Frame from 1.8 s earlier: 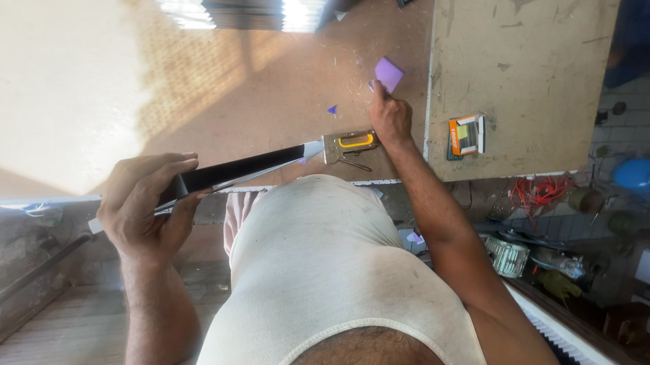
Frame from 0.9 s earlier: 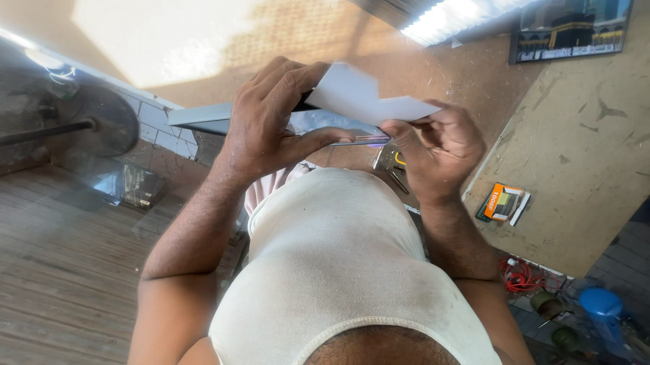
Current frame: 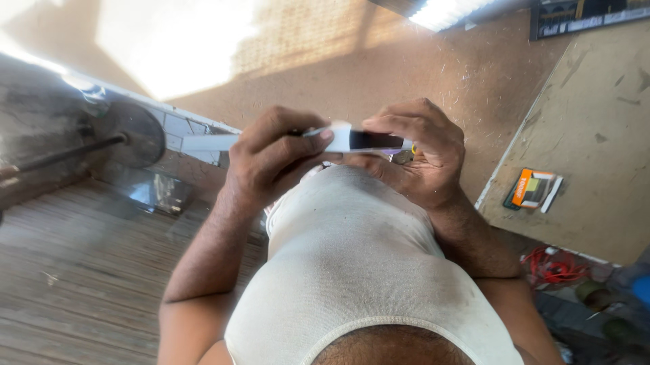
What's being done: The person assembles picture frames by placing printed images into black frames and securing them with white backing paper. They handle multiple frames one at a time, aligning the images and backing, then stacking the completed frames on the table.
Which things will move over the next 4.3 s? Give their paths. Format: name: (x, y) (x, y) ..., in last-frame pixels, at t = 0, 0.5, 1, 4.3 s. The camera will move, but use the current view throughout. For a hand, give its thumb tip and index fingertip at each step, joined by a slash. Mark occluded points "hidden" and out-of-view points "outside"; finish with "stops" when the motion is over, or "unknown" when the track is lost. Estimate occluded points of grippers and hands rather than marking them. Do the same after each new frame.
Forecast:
black picture frame with city print: (300, 144) (281, 155) (272, 79) (316, 68)
metal staple gun with yellow grip: (406, 155) (406, 155) (418, 157) (427, 124)
notched purple and white corner paper: (347, 140) (344, 164) (343, 121) (367, 122)
left hand: (335, 154)/(327, 139) (348, 175)/(354, 150) (346, 137)/(346, 125) outside
right hand: (364, 158)/(374, 130) (356, 138)/(362, 151) (409, 180)/(421, 159) (437, 124)/(452, 129)

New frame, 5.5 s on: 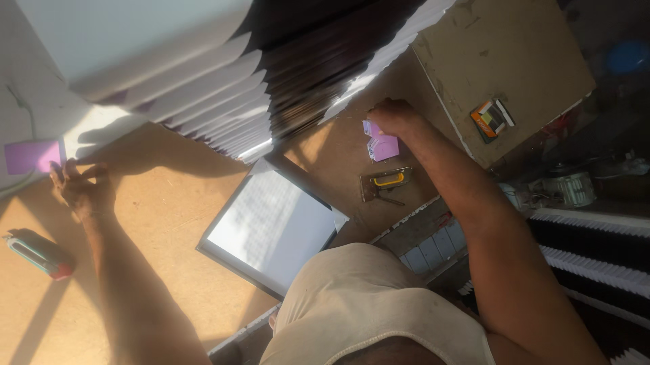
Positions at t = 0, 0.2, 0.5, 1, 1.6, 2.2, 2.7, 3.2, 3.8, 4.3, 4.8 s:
black picture frame with city print: (272, 227) (272, 227) (272, 227) (272, 227) (272, 227) (259, 233) (279, 258) (330, 281) (300, 286) (307, 283) (307, 304)
notched purple and white corner paper: (339, 219) (339, 219) (339, 219) (339, 219) (329, 226) (320, 233) (333, 213) (377, 234) hidden hidden hidden
notched purple and white corner paper: (34, 156) (43, 174) (52, 175) (50, 168) (276, 254) (410, 246) (435, 261) (432, 248) (356, 328) (326, 356) (348, 355)
stack of purple notched papers: (381, 141) (376, 136) (376, 139) (370, 163) stops
left hand: (104, 163)/(70, 149) (123, 176)/(81, 164) (109, 165)/(79, 168) (49, 163)/(54, 161) (259, 253)/(258, 247) (284, 308)/(271, 299) (294, 319)/(290, 325) (323, 317)/(312, 312) (340, 327)/(312, 303) (330, 330)/(311, 324) (354, 347)/(339, 334)
right hand: (380, 133)/(371, 122) (377, 123)/(365, 97) (380, 133)/(382, 108) (392, 185)/(404, 170) (307, 248)/(302, 235) (413, 232)/(410, 218) (436, 273)/(418, 248) (447, 232)/(444, 223) (376, 297)/(380, 279) (351, 309)/(354, 298) (352, 313)/(355, 305)

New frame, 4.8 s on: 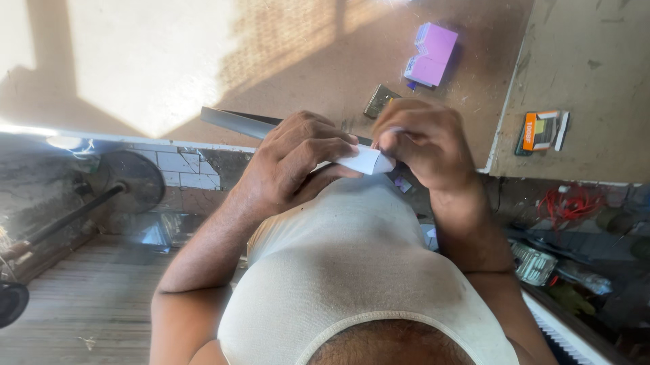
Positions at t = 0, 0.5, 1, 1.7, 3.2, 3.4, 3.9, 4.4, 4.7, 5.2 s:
black picture frame with city print: (295, 137) (281, 97) (264, 75) (267, 82) (261, 95) (265, 86) (270, 82) (275, 90) (268, 94) (244, 72)
metal staple gun with yellow grip: (384, 102) (384, 102) (390, 119) (354, 124) (380, 133) (380, 133) (380, 133) (380, 133) (380, 133) (406, 124)
notched purple and white corner paper: (368, 159) (332, 106) (338, 107) (340, 114) (369, 87) (366, 92) hidden hidden hidden hidden
notched purple and white corner paper: hidden hidden hidden hidden (457, 24) (435, 21) (330, 66) (329, 84) (344, 106) (322, 94)
left hand: (356, 176)/(347, 151) (320, 132)/(313, 101) (340, 123)/(337, 114) (344, 127)/(332, 121) (277, 110)/(262, 75) (300, 85)/(280, 37) (313, 83)/(280, 14) (318, 106)/(297, 87) (337, 127)/(333, 77) (329, 119)/(315, 106)
right hand: (374, 141)/(373, 143) (417, 86)/(429, 86) (390, 133)/(402, 126) (347, 138)/(372, 137) (474, 38)/(474, 39) (470, 46)/(470, 37) (362, 80)/(379, 63) (342, 103)/(358, 73) (336, 74)/(341, 99) (385, 137)/(403, 110)

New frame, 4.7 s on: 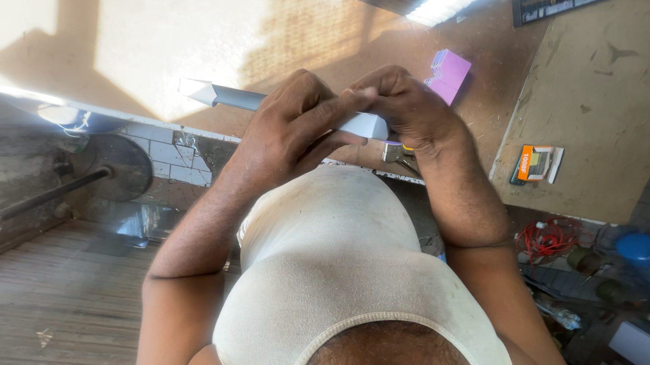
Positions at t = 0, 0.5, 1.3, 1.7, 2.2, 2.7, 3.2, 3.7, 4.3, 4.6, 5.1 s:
black picture frame with city print: (289, 106) (262, 83) (272, 90) (271, 89) (267, 84) (305, 28) outside outside hidden hidden hidden
metal staple gun with yellow grip: (400, 154) (408, 150) (371, 142) (359, 139) (365, 146) (417, 146) (420, 133) stops
notched purple and white corner paper: (364, 126) (336, 113) (339, 122) (338, 124) (334, 125) hidden hidden hidden hidden hidden hidden
tall stack of black frames with white corners: (416, 10) (416, 10) (416, 10) (416, 10) (416, 10) (416, 10) (416, 10) (416, 10) (416, 10) (416, 10) outside
left hand: (357, 145)/(359, 99) (339, 136)/(327, 124) (339, 136)/(331, 129) (340, 136)/(330, 130) (324, 147)/(325, 122) (269, 95)/(262, 89) (214, 38)/outside outside unknown
right hand: (359, 96)/(360, 119) (387, 160)/(407, 136) (357, 147)/(378, 151) (347, 143)/(365, 147) (351, 146)/(373, 149) (396, 144)/(408, 145) (415, 175)/(441, 115) (585, 112)/(611, 67) unknown

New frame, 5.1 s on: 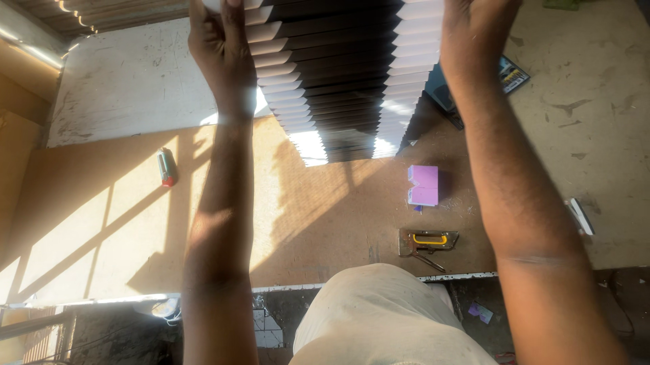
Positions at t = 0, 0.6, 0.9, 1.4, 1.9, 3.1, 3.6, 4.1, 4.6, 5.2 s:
black picture frame with city print: (477, 81) (477, 81) (477, 81) (462, 80) (449, 98) (398, 194) (296, 218) (280, 221) stops
notched purple and white corner paper: hidden hidden hidden hidden hidden hidden (401, 178) (384, 174) (331, 217) (328, 229)
tall stack of black frames with white corners: (340, 71) (309, 66) (354, 140) (354, 140) (354, 140) (354, 140) (354, 140) (354, 140) (354, 140) hidden
left hand: (232, 4)/(235, 6) (311, 147)/(300, 137) (351, 223)/(339, 209) (365, 233)/(349, 218) (368, 233)/(351, 217) (375, 191)/(378, 179) (309, 231)/(312, 212) (321, 224)/(316, 202) (324, 224)/(311, 201) (321, 240)/(311, 233)
right hand: outside/(450, 8) (391, 127)/(405, 114) (451, 130)/(448, 131) (496, 87)/(525, 65) (457, 137)/(492, 117) (445, 244)/(442, 226) (402, 196)/(406, 184) (404, 187)/(403, 185) (346, 224)/(351, 215) (336, 236)/(341, 220)

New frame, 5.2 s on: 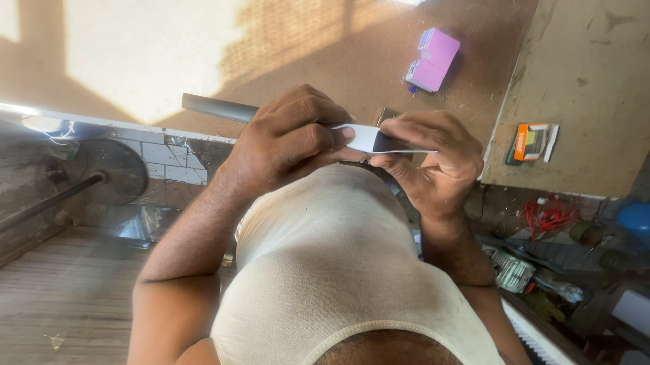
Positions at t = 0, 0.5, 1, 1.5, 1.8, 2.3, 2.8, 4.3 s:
black picture frame with city print: (295, 122) (298, 124) (270, 72) (270, 77) (271, 81) (273, 84) (271, 78) (275, 91)
metal staple gun with yellow grip: (390, 117) (390, 117) (413, 121) (384, 127) (362, 124) (360, 124) (400, 123) (385, 127)
notched purple and white corner paper: (368, 140) (379, 167) (346, 112) (346, 104) (343, 106) (344, 106) (338, 105) hidden
left hand: (353, 157)/(337, 140) (367, 181)/(380, 142) (348, 129)/(338, 119) (347, 123)/(336, 116) (346, 123)/(333, 116) (343, 125)/(334, 114) (244, 140)/(246, 136) (339, 113)/(333, 65)
right hand: (378, 156)/(392, 129) (378, 138)/(375, 159) (396, 141)/(416, 116) (375, 132)/(390, 133) (353, 131)/(374, 134) (347, 128)/(366, 132) (388, 123)/(411, 118) (388, 112)/(410, 93)

